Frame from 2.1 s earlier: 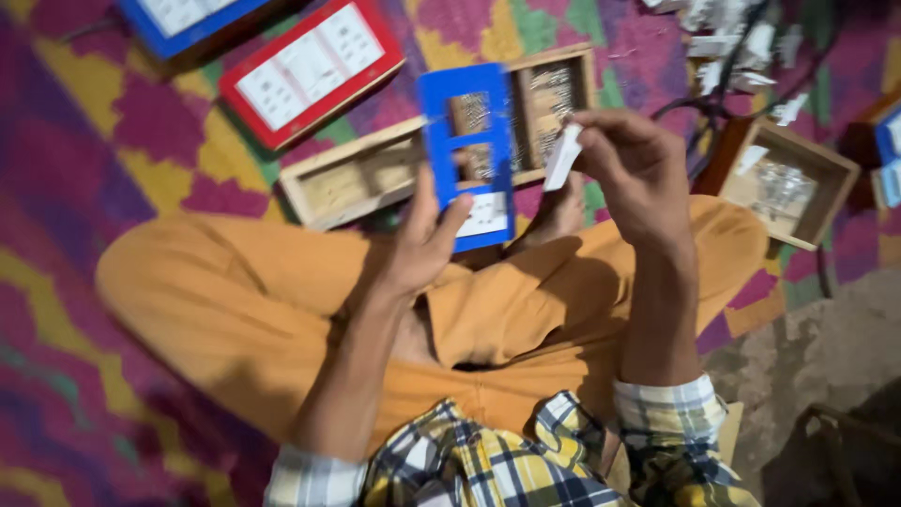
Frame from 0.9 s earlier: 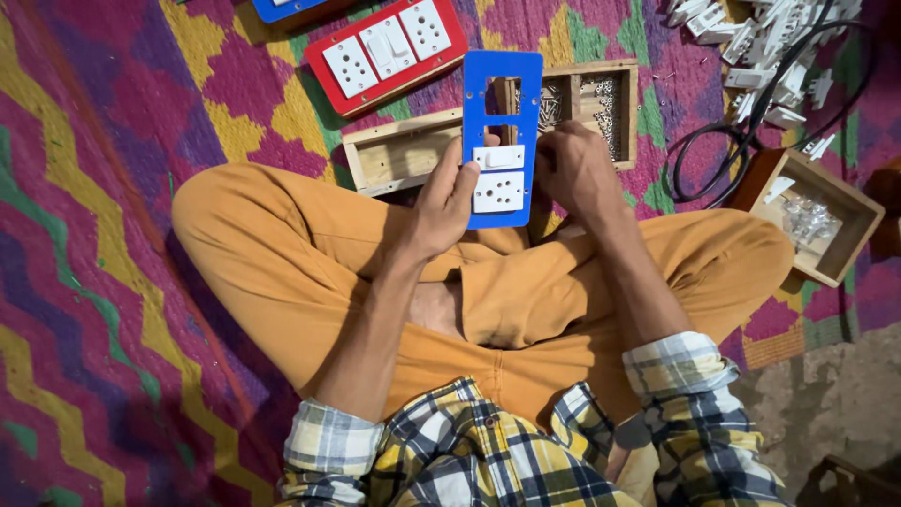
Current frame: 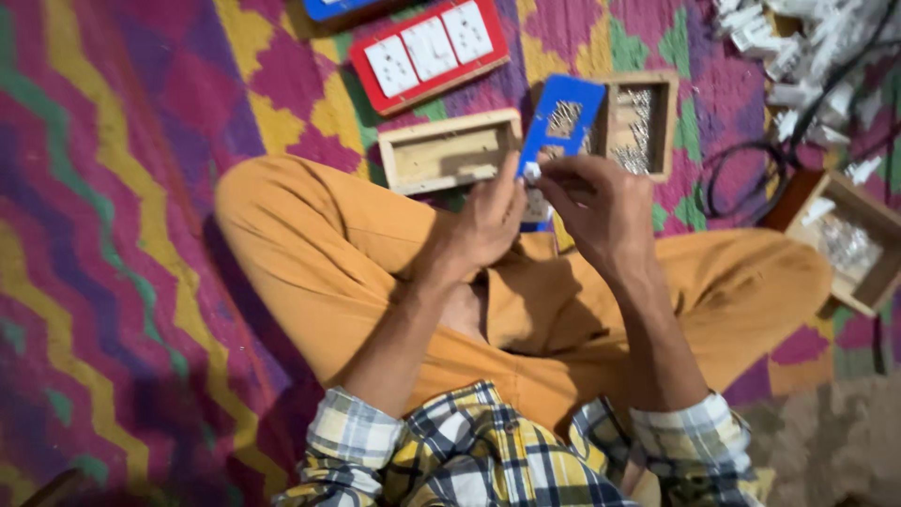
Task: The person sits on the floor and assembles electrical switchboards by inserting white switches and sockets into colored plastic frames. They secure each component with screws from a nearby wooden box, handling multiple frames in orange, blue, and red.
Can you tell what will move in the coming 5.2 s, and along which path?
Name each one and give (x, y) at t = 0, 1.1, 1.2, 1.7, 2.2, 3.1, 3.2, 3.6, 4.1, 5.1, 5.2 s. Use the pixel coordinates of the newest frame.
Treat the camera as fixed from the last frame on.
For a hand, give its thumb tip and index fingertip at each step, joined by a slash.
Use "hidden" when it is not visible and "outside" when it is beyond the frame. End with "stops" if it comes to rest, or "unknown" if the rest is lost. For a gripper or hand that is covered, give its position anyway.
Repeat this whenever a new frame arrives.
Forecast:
blue plastic switchboard frame: (555, 149) (549, 115) (540, 123) (539, 161) (553, 160) (527, 182) (527, 184) (509, 180) (508, 183) (517, 189) (506, 190)
white rocker switch: (534, 172) hidden hidden (544, 170) (549, 177) (527, 206) (526, 207) (514, 200) (512, 207) (518, 212) (508, 214)
left hand: (521, 184)/(516, 147) (530, 155)/(534, 126) (523, 160)/(528, 136) (524, 168)/(540, 156) (533, 176)/(543, 164) (527, 178)/(557, 171) (528, 180)/(557, 174) (512, 173)/(544, 170) (504, 177)/(542, 173) (519, 185)/(549, 184) (507, 183)/(539, 186)
right hand: (544, 181)/(548, 162) (531, 185)/(533, 158) (532, 181)/(531, 160) (536, 200)/(529, 173) (626, 157)/(628, 151) (549, 211)/(556, 192) (549, 210)/(555, 192) (536, 214)/(542, 197) (538, 209)/(547, 192) stops

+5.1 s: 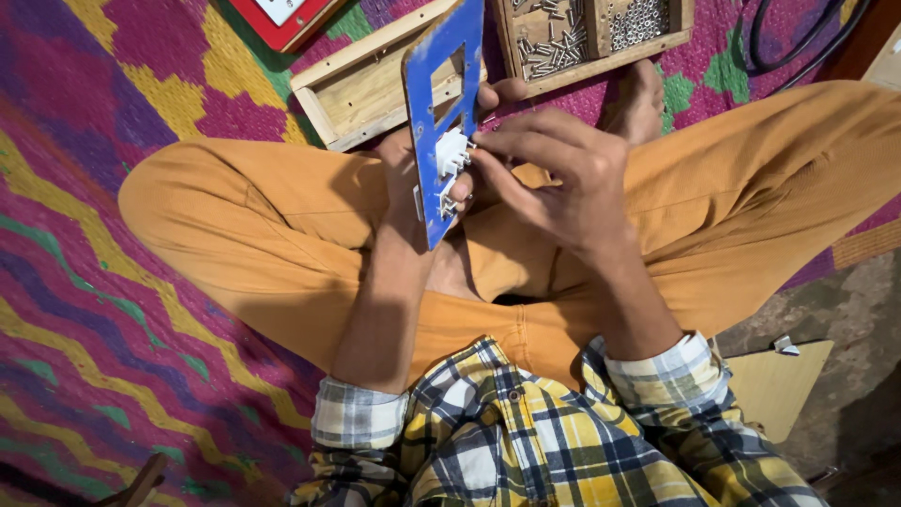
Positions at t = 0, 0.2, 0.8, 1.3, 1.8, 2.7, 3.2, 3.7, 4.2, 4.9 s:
blue plastic switchboard frame: (443, 121) (437, 120) (413, 130) (420, 81) (464, 26) (490, 65) (487, 74) (474, 64) (480, 57) (481, 75)
white rocker switch: (452, 152) (447, 151) (429, 162) (438, 120) (480, 58) (496, 94) (496, 96) (484, 90) (488, 88) (491, 94)
white rocker switch: hidden hidden hidden hidden hidden (529, 60) (489, 67) (475, 61) (482, 58) (485, 67)
left hand: (444, 116)/(486, 102) (435, 111)/(480, 101) (401, 106)/(463, 91) (412, 105)/(460, 91) (453, 31)/(463, 12) (489, 83)/(478, 16) (465, 81)/(466, 56) (449, 84)/(464, 45) (456, 84)/(475, 52) (469, 92)/(476, 47)
right hand: (480, 151)/(483, 130) (473, 156)/(475, 133) (473, 178)/(477, 131) (500, 142)/(498, 90) outside (559, 38)/(516, 21) outside (529, 31)/(528, 19) (516, 46)/(520, 8) (473, 94)/(476, 78)

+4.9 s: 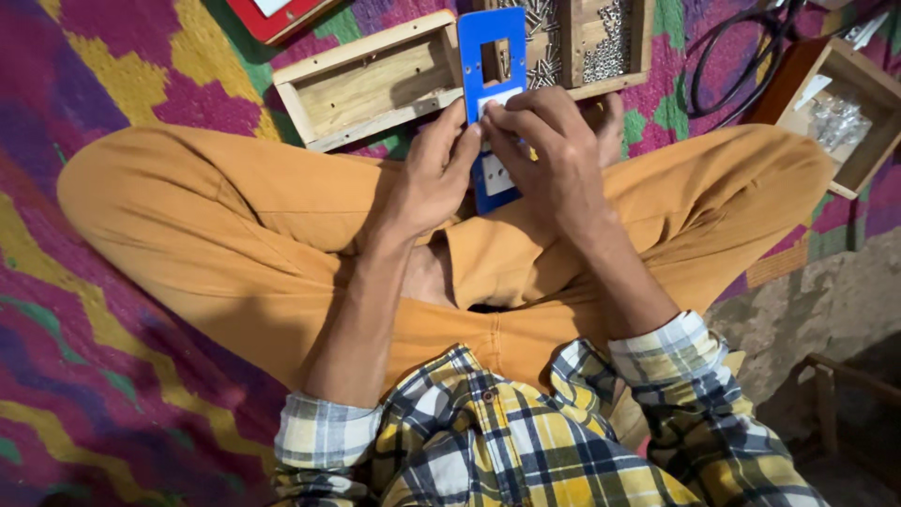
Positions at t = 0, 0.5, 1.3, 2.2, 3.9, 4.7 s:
blue plastic switchboard frame: (494, 110) (492, 107) (457, 129) (437, 145) (489, 37) (464, 104)
white rocker switch: (500, 128) (499, 131) (461, 166) (444, 177) (498, 63) (471, 121)
white rocker switch: (498, 103) (496, 105) (463, 143) (444, 154) (503, 40) (465, 96)
left hand: (481, 123)/(492, 84) (475, 116)/(487, 94) (443, 110)/(489, 83) (433, 124)/(453, 134) (477, 38)/(466, 19) (431, 79)/(418, 32)
right hand: (491, 126)/(498, 112) (631, 39)/(622, 15) (495, 141)/(489, 130) (472, 157)/(476, 147) outside (499, 26)/outside

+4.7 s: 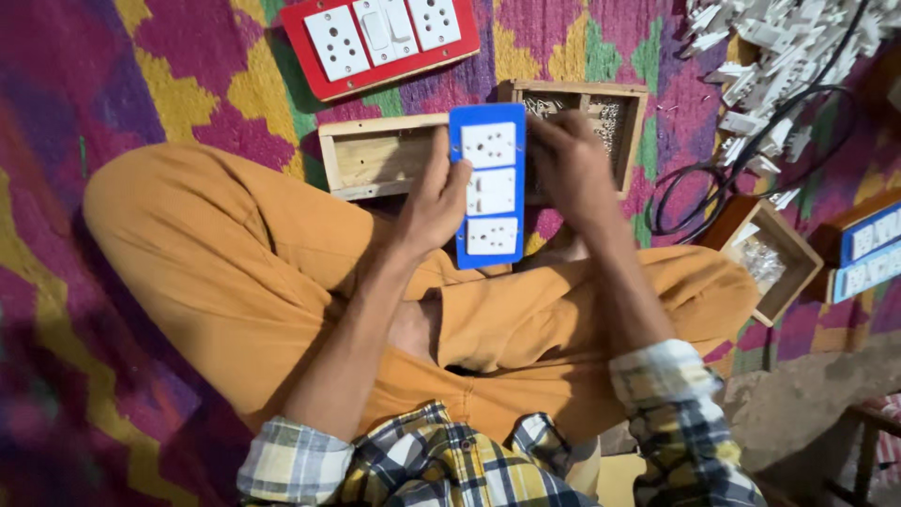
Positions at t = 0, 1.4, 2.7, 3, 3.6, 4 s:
blue plastic switchboard frame: (489, 186) (491, 189) (454, 243) (449, 241) (442, 244) (438, 243)
white rocker switch: (491, 201) (486, 211) (449, 269) (443, 268) (437, 270) (435, 270)
white rocker switch: (491, 180) hidden (455, 253) (448, 252) (440, 255) (438, 255)
white five-pin socket: (489, 145) (502, 148) (469, 218) (462, 215) (453, 221) (449, 220)
left hand: (467, 160)/(463, 121) (479, 171)/(477, 128) (464, 185)/(516, 187) (457, 173)/(510, 178) (446, 194)/(490, 197) (449, 195)/(490, 195)
right hand: (533, 134)/(528, 108) (481, 169)/(487, 158) (505, 217)/(500, 206) (487, 224)/(492, 207) (485, 232)/(490, 217) (485, 231)/(490, 210)

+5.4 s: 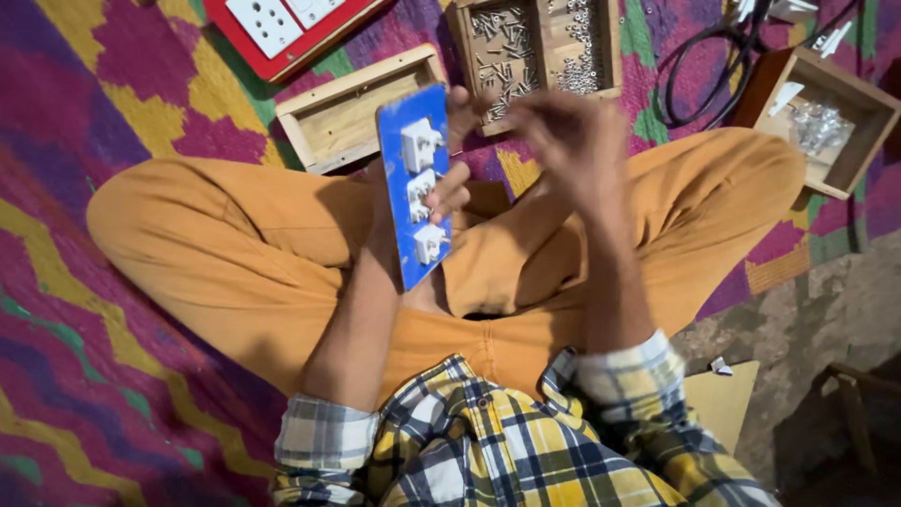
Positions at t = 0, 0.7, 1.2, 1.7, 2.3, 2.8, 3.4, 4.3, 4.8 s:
blue plastic switchboard frame: (418, 183) (436, 170) (437, 192) (435, 204) (418, 206) (424, 209) (427, 198) (381, 173) (393, 173)
white rocker switch: (421, 207) (436, 199) (437, 223) (434, 236) (425, 238) (431, 242) (435, 235) (395, 204) (406, 203)
white rocker switch: (420, 187) (437, 180) (438, 207) (435, 220) (422, 222) (429, 228) (433, 220) (393, 182) (405, 183)
white five-pin socket: (420, 144) (442, 132) (446, 166) (443, 179) (422, 181) (431, 190) (433, 179) (385, 136) (399, 137)
left hand: (401, 134)/(459, 101) (432, 111)/(498, 81) (423, 126)/(498, 109) (412, 149)/(471, 163) (404, 143)/(467, 149) (414, 155)/(471, 156) (421, 154)/(477, 146) (366, 150)/(418, 98) (372, 149)/(419, 130)
right hand: (522, 119)/(520, 108) (573, 74)/(577, 65) (485, 155)/(482, 141) (480, 168)/(478, 154) (451, 197)/(461, 165) (473, 178)/(476, 161) (467, 178)/(480, 158) (497, 179)/(488, 165) (480, 177)/(477, 173)

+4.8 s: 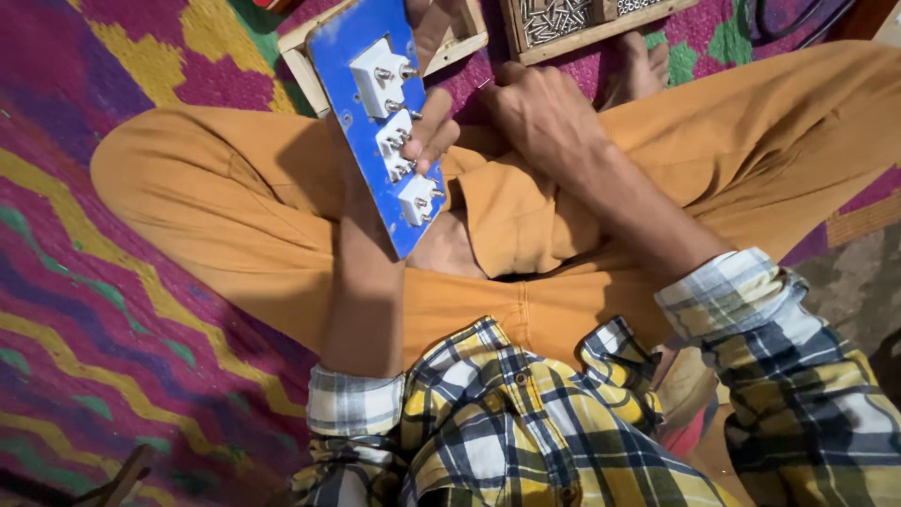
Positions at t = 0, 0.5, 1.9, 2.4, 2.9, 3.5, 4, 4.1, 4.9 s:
blue plastic switchboard frame: (379, 124) (384, 123) (417, 151) (406, 149) (396, 159) (410, 167) (450, 98) (450, 85) outside
white rocker switch: (398, 158) (402, 157) (425, 193) (418, 186) (415, 198) (423, 201) (458, 127) (457, 115) hidden
white rocker switch: (394, 134) (398, 133) (422, 177) (413, 167) (407, 182) (418, 187) (454, 98) (455, 84) hidden
white five-pin socket: (380, 77) (386, 78) (425, 132) (404, 118) (392, 135) (412, 147) (440, 42) (440, 24) outside
left hand: (350, 96)/(403, 65) (362, 95)/(420, 74) (409, 67)/(470, 21) (413, 64)/(475, 25) (420, 57)/(480, 26) (414, 72)/(469, 46) (433, 45)/(421, 13) (441, 50)/outside (433, 3)/outside
right hand: (501, 108)/(497, 102) (506, 116)/(509, 110) (468, 120)/(465, 92) (433, 141)/(452, 124) (424, 160)/(441, 141) (442, 163)/(451, 123) outside outside outside

